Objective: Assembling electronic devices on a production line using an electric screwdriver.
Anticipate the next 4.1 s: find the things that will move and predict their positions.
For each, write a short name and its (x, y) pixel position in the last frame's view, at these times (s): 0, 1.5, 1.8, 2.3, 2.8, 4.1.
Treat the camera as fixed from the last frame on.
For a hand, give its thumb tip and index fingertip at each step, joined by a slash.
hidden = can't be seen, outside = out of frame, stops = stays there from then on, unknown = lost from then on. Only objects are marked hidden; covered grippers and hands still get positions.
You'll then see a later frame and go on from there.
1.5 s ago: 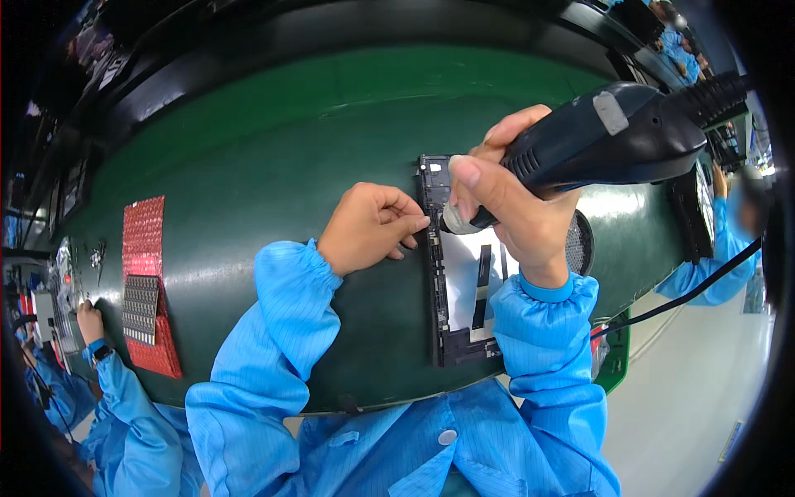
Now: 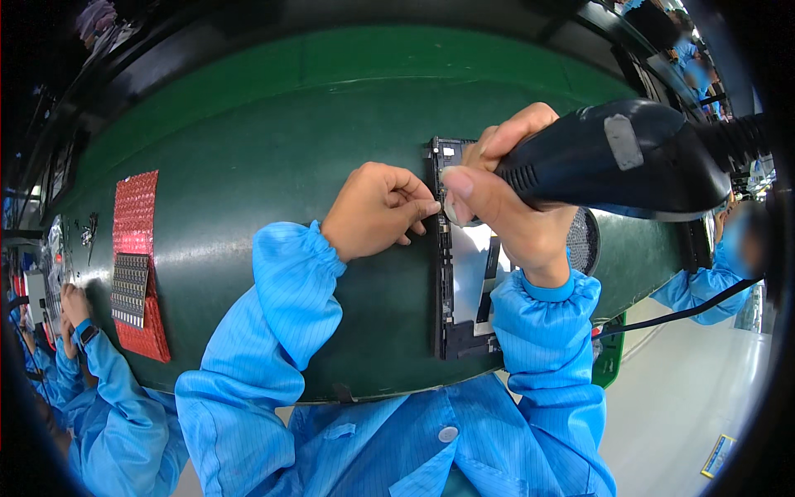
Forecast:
black electric screwdriver: (602, 162) (631, 203) (602, 194) (599, 193) (613, 179) (606, 156)
open black tablet chassis: (472, 251) outside outside outside outside outside
left hand: (434, 206)/(430, 209) (373, 87)/(368, 62) (370, 102)/(364, 84) (371, 101)/(366, 80) unknown
right hand: (448, 174)/(489, 146) (567, 179)/(595, 168) (539, 185)/(565, 166) (533, 186)/(560, 164) (547, 180)/(597, 144) (548, 168)/(600, 144)

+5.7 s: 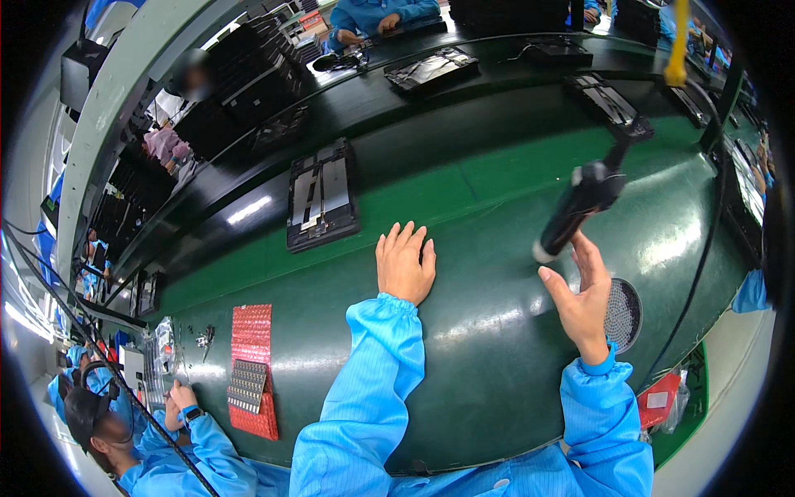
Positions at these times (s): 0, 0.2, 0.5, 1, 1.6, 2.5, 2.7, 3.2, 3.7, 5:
black electric screwdriver: (579, 209) (522, 232) (554, 284) (609, 216) (561, 258) (592, 223) (603, 218) (604, 218) (593, 201) (607, 216)
right hand: (546, 272)/(572, 226) (547, 270)/(568, 232) (578, 263)/(576, 240) (608, 262)/(620, 227) (576, 299)/(574, 250) (556, 274)/(601, 233) (557, 268)/(584, 234) (552, 271)/(570, 249) (547, 268)/(576, 232) (570, 253)/(588, 222)

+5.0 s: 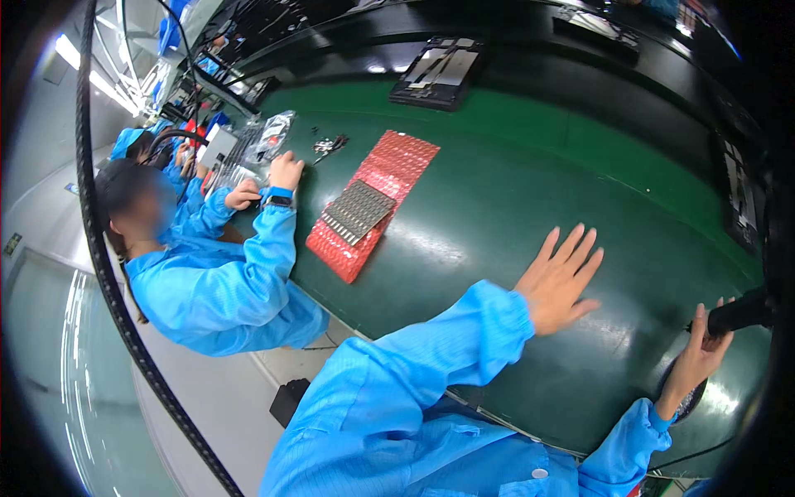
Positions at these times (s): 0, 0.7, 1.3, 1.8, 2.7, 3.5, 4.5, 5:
panel of small circuit boards: (359, 210) (368, 203) (558, 212) (658, 269) (663, 308) (635, 354) (621, 361) (612, 361)
left hand: (593, 295)/(596, 244) (381, 226)/(350, 184) (500, 170)/(562, 172) (613, 262)/(607, 241) (607, 314)/(606, 308) (597, 329)/(604, 318) (590, 313)/(591, 314) (585, 309)/(584, 315)
right hand: (706, 312)/(728, 302) (709, 320)/(735, 311) (687, 351)/(709, 343) (645, 304)/(645, 288) (666, 301)/(655, 294) (623, 339)/(625, 333) (627, 342)/(624, 341) (623, 352)/(619, 346)

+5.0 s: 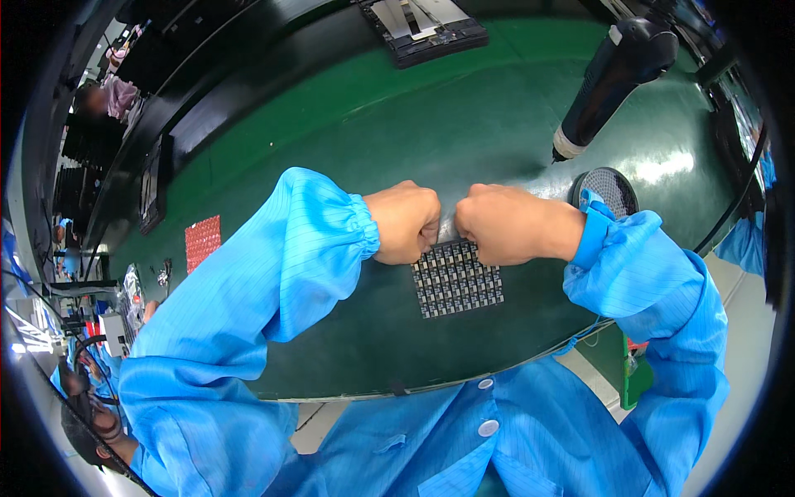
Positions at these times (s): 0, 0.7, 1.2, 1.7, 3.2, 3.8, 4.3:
black electric screwdriver: (615, 81) (615, 81) (615, 81) (615, 81) (615, 81) (575, 111) (577, 134)
open black tablet chassis: (424, 24) (424, 24) (424, 24) (424, 24) (424, 24) (424, 24) (337, 39)
panel of small circuit boards: (457, 278) (452, 288) (450, 288) (454, 287) (363, 262) stops
left hand: (415, 241)/(423, 244) (418, 254)/(423, 256) (428, 260)/(427, 254) (433, 268)/(427, 260) (373, 301)/(358, 262) (314, 133)/(327, 88) (308, 90)/(311, 58)
right hand: (491, 244)/(484, 240) (493, 258)/(482, 248) (491, 251)/(488, 246) (486, 265)/(478, 254) (405, 242)/(418, 177) (536, 133)/(558, 117) (533, 156)/(554, 118)

